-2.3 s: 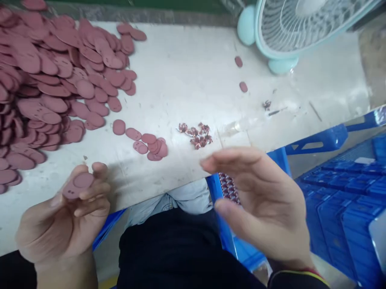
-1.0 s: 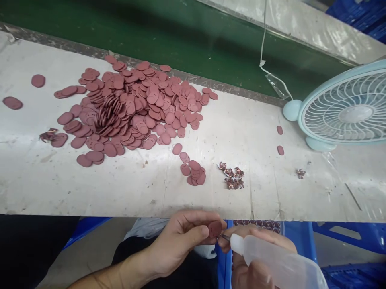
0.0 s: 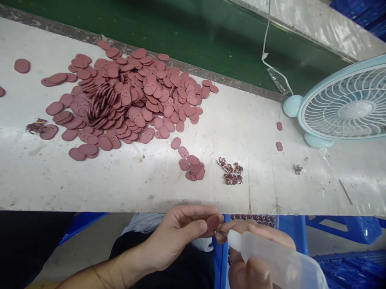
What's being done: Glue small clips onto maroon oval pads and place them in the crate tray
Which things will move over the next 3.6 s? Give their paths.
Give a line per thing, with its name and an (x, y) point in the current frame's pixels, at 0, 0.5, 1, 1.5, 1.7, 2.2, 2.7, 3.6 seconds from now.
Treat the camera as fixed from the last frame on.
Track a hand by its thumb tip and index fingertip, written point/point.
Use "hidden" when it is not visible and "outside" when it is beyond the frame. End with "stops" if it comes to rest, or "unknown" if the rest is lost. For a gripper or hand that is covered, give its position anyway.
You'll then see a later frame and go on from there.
translucent glue bottle with needle tip: (276, 258) (276, 263) (286, 189) stops
maroon oval pad: (211, 224) (212, 223) (198, 214) (192, 211) (191, 211) (189, 209) (201, 217) (204, 217)
small maroon and white clip: hidden hidden hidden hidden hidden hidden (231, 231) (212, 217)
left hand: (211, 221)/(217, 213) (210, 222)/(216, 213) (194, 212)/(202, 202) (188, 208)/(196, 198) (187, 206)/(195, 199) (185, 205)/(193, 198) (198, 219)/(203, 206) (201, 219)/(202, 225)
right hand: (263, 256)/(260, 229) (262, 270)/(262, 238) (310, 195)/(298, 179) (231, 188)/(224, 176) (224, 193)/(220, 182) (224, 202)/(222, 194) (231, 229)/(229, 225) (210, 224)/(212, 223)

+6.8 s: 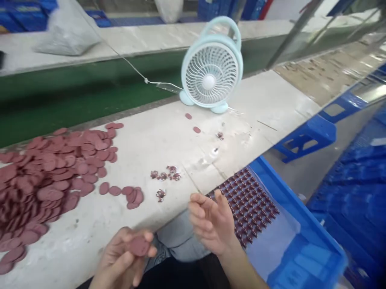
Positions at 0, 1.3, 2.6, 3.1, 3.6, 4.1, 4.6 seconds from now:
translucent glue bottle with needle tip: (208, 158) (200, 218) (190, 232) (204, 174) (203, 164) stops
maroon oval pad: hidden (141, 235) (145, 236) (141, 234) (127, 235) (126, 237) (133, 234)
small maroon and white clip: (160, 195) (160, 195) (160, 195) (160, 195) (160, 196) (166, 216) (156, 228)
right hand: (218, 190)/(192, 200) (168, 233)/(167, 210) (154, 246)/(156, 222) (199, 168)/(192, 165) (159, 205)/(147, 201) (150, 223)/(142, 221) (141, 236)/(130, 235)

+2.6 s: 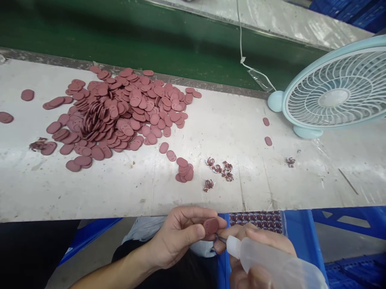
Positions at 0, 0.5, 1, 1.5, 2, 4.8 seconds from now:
translucent glue bottle with needle tip: (274, 263) (268, 195) (269, 183) stops
maroon oval pad: (210, 226) (206, 221) (186, 210) (188, 212) (195, 215) outside
small maroon and white clip: (208, 185) (208, 185) (209, 185) (214, 211) (203, 216) (228, 287)
left hand: (207, 227)/(215, 215) (202, 222)/(212, 209) (182, 211)/(191, 199) (187, 220)/(190, 201) (194, 227)/(192, 207) unknown
right hand: (259, 265)/(253, 234) (282, 191)/(274, 182) (218, 199)/(210, 188) (212, 214)/(208, 208) (202, 222)/(197, 216) outside/(231, 288)

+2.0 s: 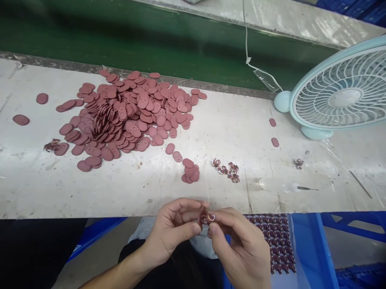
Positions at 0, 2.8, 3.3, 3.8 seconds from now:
maroon oval pad: (202, 216) outside outside hidden
small maroon and white clip: (209, 218) outside outside hidden
right hand: (210, 223)/(205, 217) outside outside/(237, 288) (318, 248)/(280, 232)

